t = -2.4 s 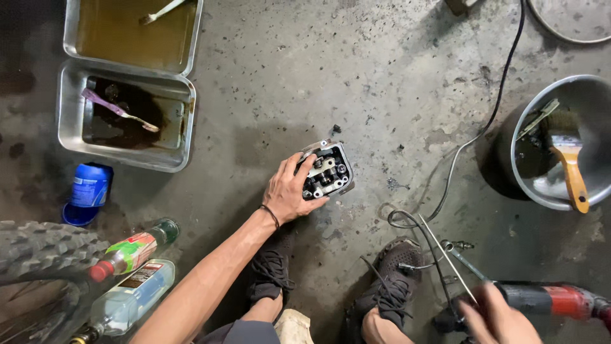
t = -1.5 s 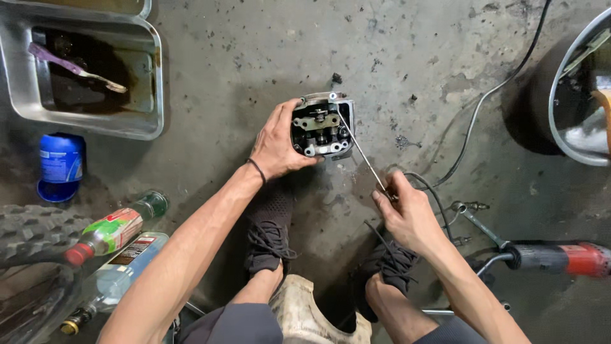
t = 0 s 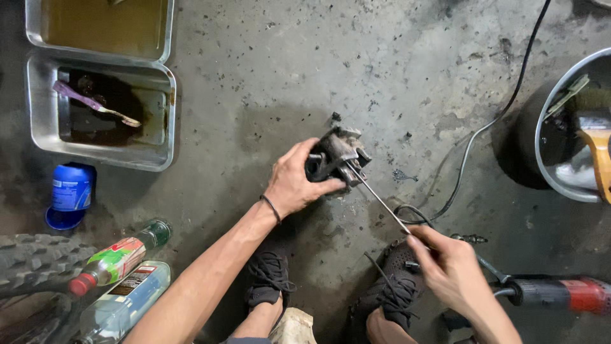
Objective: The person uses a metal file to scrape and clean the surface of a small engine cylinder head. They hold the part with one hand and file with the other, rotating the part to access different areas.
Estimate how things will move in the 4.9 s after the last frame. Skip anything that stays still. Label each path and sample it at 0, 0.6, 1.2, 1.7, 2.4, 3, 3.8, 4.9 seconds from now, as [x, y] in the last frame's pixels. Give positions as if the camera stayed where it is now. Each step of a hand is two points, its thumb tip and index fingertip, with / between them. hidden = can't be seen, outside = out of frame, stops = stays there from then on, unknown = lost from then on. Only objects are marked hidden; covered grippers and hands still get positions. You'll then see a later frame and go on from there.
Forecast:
small metal engine cylinder head: [338, 158] [345, 188] [345, 194] [353, 195] [340, 153] [343, 152] [337, 150] [324, 152]
long yellow-handled screwdriver-like file: [409, 232] [435, 245] [446, 242] [444, 223] [428, 191] [428, 187] [415, 208] [399, 194]
left hand: [343, 183]/[319, 140] [346, 212]/[352, 168] [356, 220]/[341, 175] [355, 224]/[344, 181] [353, 170]/[331, 138] [347, 180]/[331, 140] [345, 173]/[332, 143] [321, 178]/[324, 135]
right hand: [409, 242]/[403, 241] [447, 280]/[421, 234] [427, 248]/[394, 207] [415, 227]/[387, 193] [395, 187]/[376, 157] [389, 186]/[375, 153] [386, 201]/[369, 179] [384, 190]/[363, 175]

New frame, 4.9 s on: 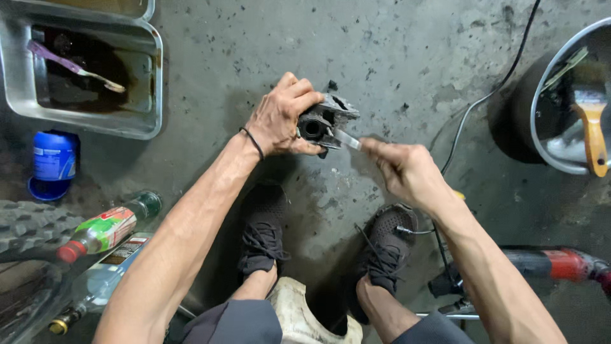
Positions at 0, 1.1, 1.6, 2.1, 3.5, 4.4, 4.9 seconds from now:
small metal engine cylinder head: [321, 121] [340, 130] [337, 144] [341, 149] [337, 143] [332, 138] [332, 138]
long yellow-handled screwdriver-like file: [396, 164] [418, 164] [432, 186] [421, 198] [421, 171] [511, 158] [432, 219]
left hand: [317, 149]/[321, 103] [352, 162]/[336, 111] [338, 170]/[348, 133] [333, 166]/[353, 144] [333, 161]/[349, 137] [334, 158]/[340, 131] [333, 161]/[341, 131]
right hand: [380, 160]/[360, 145] [393, 153]/[381, 140] [399, 177]/[383, 166] [391, 184]/[380, 174] [411, 176]/[409, 164] [512, 176]/[518, 147] [445, 242]/[431, 216]

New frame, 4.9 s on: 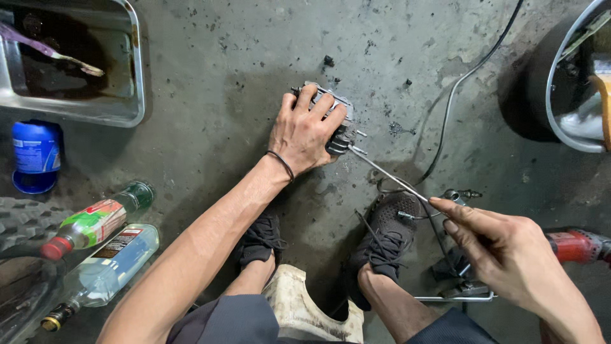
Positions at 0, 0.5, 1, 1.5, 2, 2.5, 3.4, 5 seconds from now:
small metal engine cylinder head: [328, 120] [328, 121] [328, 122] [323, 117] [324, 117] [323, 118] [321, 117] [325, 101]
long yellow-handled screwdriver-like file: [436, 205] [443, 209] [430, 202] [394, 210] [425, 201] [430, 182] [417, 184] [415, 179]
left hand: [330, 145]/[338, 112] [331, 149]/[338, 111] [328, 137]/[336, 114] [329, 136]/[330, 111] [336, 142]/[330, 110] [337, 129]/[330, 110] [344, 130]/[327, 109] [338, 124]/[330, 89]
right hand: [450, 230]/[436, 202] [451, 223]/[434, 199] [436, 222]/[419, 197] [398, 218]/[386, 200] [433, 220]/[419, 191] [435, 204]/[419, 172] [448, 215]/[407, 165] [422, 187]/[400, 171]

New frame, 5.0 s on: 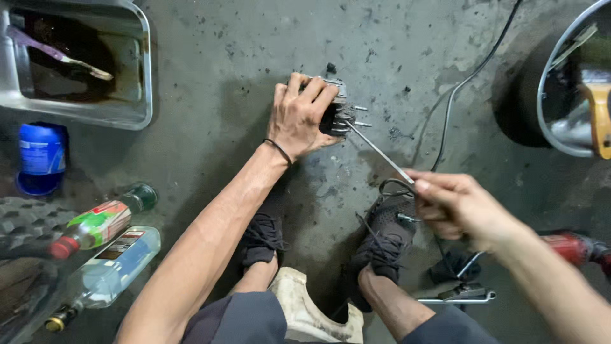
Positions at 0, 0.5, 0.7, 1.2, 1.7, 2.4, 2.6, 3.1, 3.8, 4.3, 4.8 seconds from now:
small metal engine cylinder head: [327, 107] [327, 108] [326, 107] [324, 106] [327, 104] [326, 102] [327, 102] [326, 102] [326, 100] [327, 100] [323, 92]
long yellow-handled screwdriver-like file: [412, 182] [427, 171] [424, 171] [397, 194] [409, 179] [422, 169] [426, 164] [405, 174] [409, 176] [421, 172] [404, 181]
left hand: [339, 129]/[332, 96] [341, 136]/[332, 91] [344, 131]/[333, 92] [342, 130]/[330, 94] [338, 133]/[330, 89] [344, 129]/[330, 86] [342, 128]/[331, 87] [341, 127]/[329, 87] [334, 124]/[332, 89] [334, 126]/[331, 89] [333, 128]/[323, 81]
right hand: [420, 189]/[399, 174] [435, 192]/[423, 163] [438, 191]/[420, 164] [408, 201]/[395, 179] [421, 208]/[401, 171] [430, 189]/[419, 163] [435, 184]/[423, 163] [415, 195]/[398, 156] [424, 201]/[410, 175] [435, 194]/[420, 167] [408, 192]/[397, 171]

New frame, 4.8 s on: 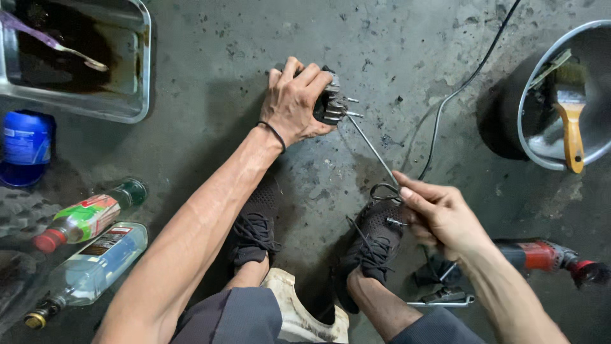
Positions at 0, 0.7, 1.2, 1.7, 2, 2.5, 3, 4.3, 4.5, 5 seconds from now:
small metal engine cylinder head: [323, 96] [321, 100] [323, 104] [325, 97] [326, 103] [325, 104] [326, 100] [316, 106] [319, 104] [321, 100]
long yellow-handled screwdriver-like file: [397, 184] [407, 168] [416, 146] [396, 165] [389, 166] [392, 140] [406, 150] [401, 178] [379, 161] [377, 169]
left hand: [330, 131]/[324, 85] [326, 131]/[325, 90] [326, 130]/[325, 88] [329, 131]/[327, 88] [326, 137]/[328, 89] [332, 124]/[328, 88] [335, 125]/[328, 86] [316, 132]/[308, 80] [322, 131]/[314, 81] [323, 127]/[313, 77]
right hand: [401, 194]/[390, 175] [420, 197]/[407, 168] [423, 170]/[405, 159] [400, 198]/[396, 162] [396, 173]/[380, 168] [393, 136]/[417, 167] [408, 152]/[437, 178] [406, 194]/[395, 173] [383, 187]/[376, 160] [386, 198]/[380, 165]

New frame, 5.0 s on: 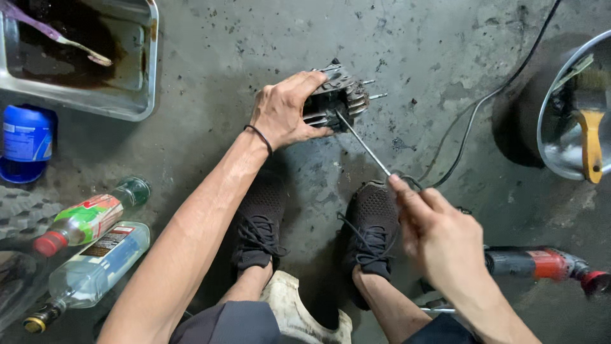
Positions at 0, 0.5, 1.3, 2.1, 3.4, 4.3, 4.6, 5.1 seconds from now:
small metal engine cylinder head: [334, 100] [341, 96] [352, 115] [338, 119] stops
long yellow-handled screwdriver-like file: [391, 176] [396, 177] [401, 169] [396, 177] [393, 170] [377, 168] [375, 159] [396, 170]
left hand: [334, 129]/[327, 77] [348, 130]/[324, 87] [360, 165]/[342, 73] [341, 160]/[316, 84] [336, 157]/[319, 84] [340, 160]/[314, 85] [342, 159]/[311, 83] [337, 161]/[316, 84]
right hand: [400, 207]/[394, 172] [405, 212]/[396, 179] [410, 198]/[402, 169] [408, 207]/[395, 176] [400, 201]/[389, 171] [385, 200]/[376, 161] [387, 197]/[383, 158] [405, 199]/[397, 169]

